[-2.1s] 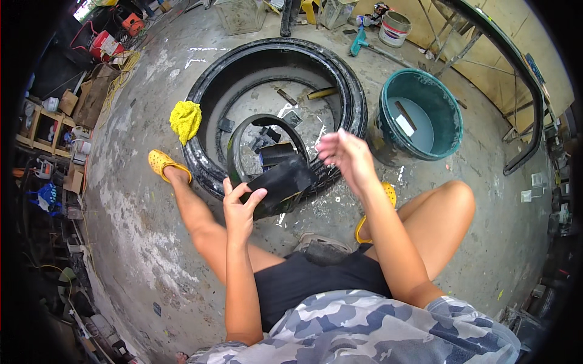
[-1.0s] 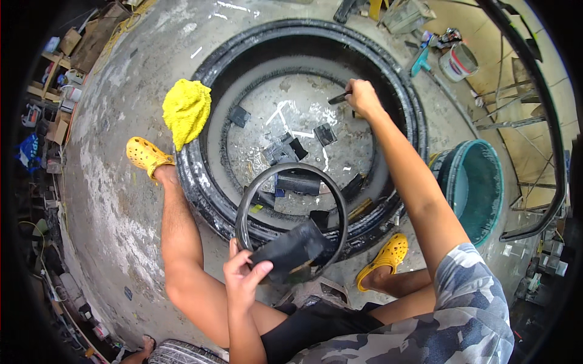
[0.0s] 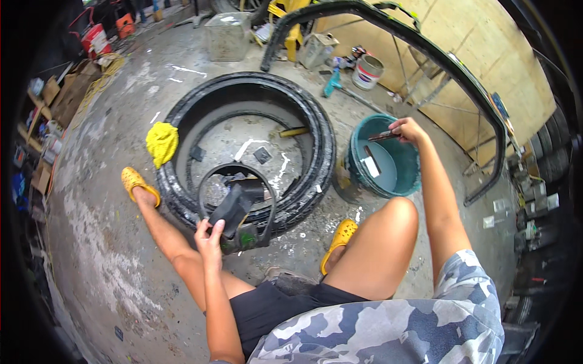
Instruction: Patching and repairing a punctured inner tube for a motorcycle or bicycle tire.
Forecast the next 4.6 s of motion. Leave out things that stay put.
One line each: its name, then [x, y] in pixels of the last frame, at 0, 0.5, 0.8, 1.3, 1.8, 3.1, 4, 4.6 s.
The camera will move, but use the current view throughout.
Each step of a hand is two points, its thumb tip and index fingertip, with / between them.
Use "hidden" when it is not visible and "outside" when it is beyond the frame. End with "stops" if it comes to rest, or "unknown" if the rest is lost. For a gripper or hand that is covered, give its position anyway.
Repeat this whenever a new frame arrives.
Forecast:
black steering wheel with green marks: [237, 207] [233, 207] [239, 205] [242, 204] [242, 206] [243, 196] [269, 181] [270, 180]
black sandpaper sheet: [230, 209] [224, 210] [229, 207] [240, 193] [243, 178] [273, 186] [296, 194] [293, 209]
flat brown sanding stick: [383, 136] [370, 156] [376, 152] [388, 144] [303, 120] [293, 206] hidden hidden
left hand: [221, 221]/[216, 230] [210, 221]/[209, 225] [207, 223]/[207, 227] [226, 205]/[219, 217] [226, 185]/[233, 185] [261, 196]/[255, 204] [273, 186]/[253, 143] [273, 186]/[258, 146]
right hand: [391, 131]/[388, 128] [357, 176]/[355, 168] [343, 179]/[339, 178] [386, 140]/[383, 140] [308, 143]/[310, 113] [271, 179]/[258, 190] [295, 205]/[294, 196] [292, 212]/[291, 204]

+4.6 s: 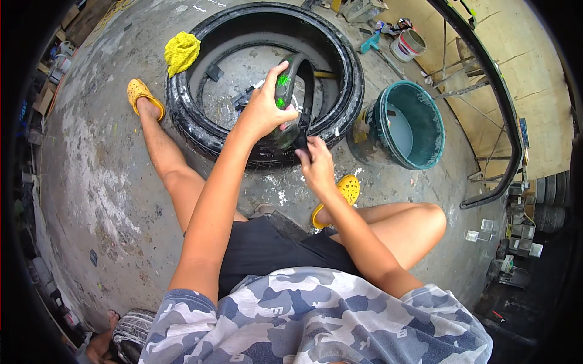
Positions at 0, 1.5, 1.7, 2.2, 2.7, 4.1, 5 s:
black steering wheel with green marks: [291, 105] [300, 109] [303, 110] [307, 112] [303, 114] [314, 121] [312, 117]
black sandpaper sheet: [303, 146] [294, 155] [293, 149] [293, 149] [291, 152] [312, 148] [297, 155]
flat brown sanding stick: hidden [293, 175] hidden hidden hidden [311, 174] [290, 176]
left hand: [293, 111]/[288, 68] [280, 109]/[280, 80] [283, 112]/[284, 83] [283, 114]/[286, 84] [285, 115]/[289, 84] [308, 132]/[297, 98] [306, 134]/[280, 125]
right hand: [301, 148]/[302, 139] [290, 157]/[290, 150] [294, 153]/[297, 145] [289, 153]/[293, 142] [290, 153]/[296, 145] [309, 151]/[309, 145] [294, 158]/[297, 153]

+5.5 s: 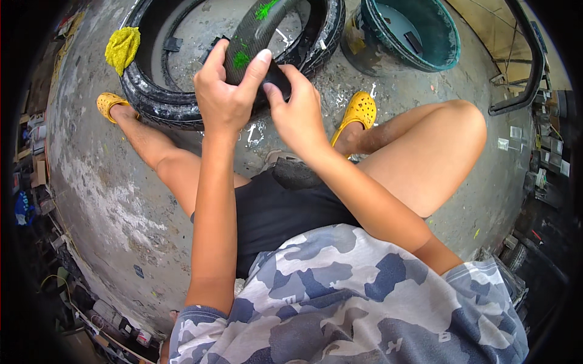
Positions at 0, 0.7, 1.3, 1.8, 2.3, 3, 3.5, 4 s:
black steering wheel with green marks: [268, 44] [266, 52] [264, 43] [257, 42] [256, 45] [243, 40] [215, 57] [212, 67]
black sandpaper sheet: [277, 82] [274, 85] [302, 59] [273, 92] [268, 99] [315, 88] [294, 82] [279, 84]
flat brown sanding stick: hidden hidden [314, 90] hidden hidden [328, 120] [304, 111] hidden
left hand: [266, 55]/[248, 58] [272, 58]/[261, 58] [269, 52]/[257, 50] [260, 45]/[252, 43] [261, 44]/[248, 47] [216, 53]/[200, 54] [198, 95]/[192, 102] [189, 105]/[172, 98]
right hand: [268, 92]/[273, 77] [262, 93]/[264, 76] [299, 67]/[299, 60] [264, 95]/[268, 77] [265, 107]/[267, 95] [324, 88]/[317, 72] [293, 84]/[287, 66] [273, 90]/[272, 73]

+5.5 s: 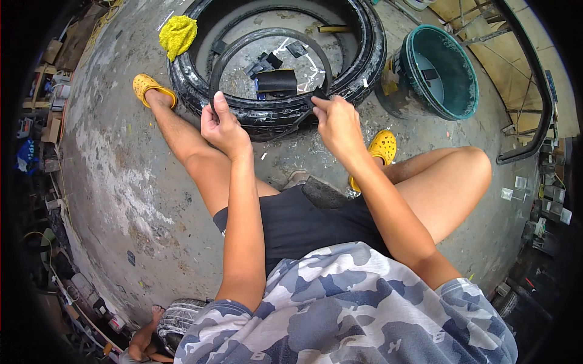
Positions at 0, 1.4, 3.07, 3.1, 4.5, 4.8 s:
black steering wheel with green marks: [271, 85] [257, 94] [263, 101] [262, 101] [270, 100] [266, 99]
black sandpaper sheet: [319, 102] [327, 137] [337, 105] [336, 106] [337, 103] [338, 108]
left hand: [216, 93]/[226, 114] [199, 102]/[213, 112] [277, 114]/[284, 100] [277, 115]/[284, 100] [265, 88]/[285, 72] [277, 81]/[302, 67]
right hand: [319, 111]/[316, 101] [335, 144]/[322, 121] [339, 110]/[337, 100] [339, 110]/[337, 100] [340, 109]/[339, 99] [342, 113]/[339, 104]

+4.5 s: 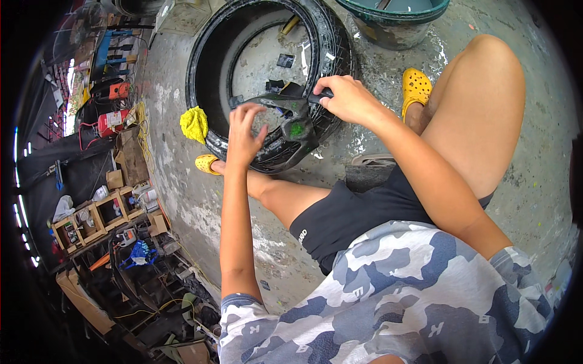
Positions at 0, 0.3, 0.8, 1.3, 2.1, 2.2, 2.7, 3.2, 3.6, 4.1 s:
black steering wheel with green marks: [273, 132] [276, 129] [325, 113] [342, 105] [350, 102] [350, 102] [353, 100] [359, 90] stops
black sandpaper sheet: [320, 96] [324, 99] [346, 68] [358, 80] [352, 89] [352, 90] [358, 62] [362, 69] [356, 65] [360, 69]
left hand: [265, 126]/[264, 107] [273, 111]/[282, 86] [316, 89]/[294, 89] [335, 83]/[314, 83] [325, 78]/[324, 86] [324, 79]/[324, 87] [324, 77]/[325, 87] [326, 71]/[328, 82] stops
right hand: [324, 100]/[320, 91] [329, 102]/[325, 94] [347, 75]/[344, 64] [359, 87]/[355, 73] [362, 102]/[347, 91] [362, 100]/[349, 90] [354, 67]/[351, 54] [357, 69]/[357, 54] [349, 63]/[347, 50] [357, 68]/[354, 54]

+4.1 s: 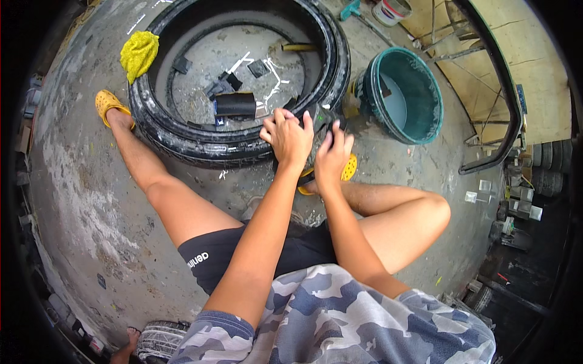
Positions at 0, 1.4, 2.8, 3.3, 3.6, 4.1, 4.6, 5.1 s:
black steering wheel with green marks: [312, 146] [334, 158] stops
black sandpaper sheet: [332, 135] [340, 131] [339, 133] [329, 128] [333, 131] [336, 129] [335, 125] [376, 111]
flat brown sanding stick: hidden [336, 150] [346, 147] [327, 135] [327, 140] [331, 135] [335, 132] [372, 128]
left hand: [308, 116]/[296, 125] [337, 130]/[334, 117] [333, 133]/[324, 123] [315, 122]/[316, 113] [321, 123]/[322, 112] [322, 120]/[329, 111] [327, 127]/[325, 117] [332, 145]/[329, 136]
right hand: [330, 132]/[337, 121] [344, 131]/[348, 118] [357, 129]/[346, 117] [332, 135]/[338, 119] [331, 134]/[336, 118] [334, 132]/[340, 115] [326, 138]/[335, 119] [379, 110]/[378, 103]

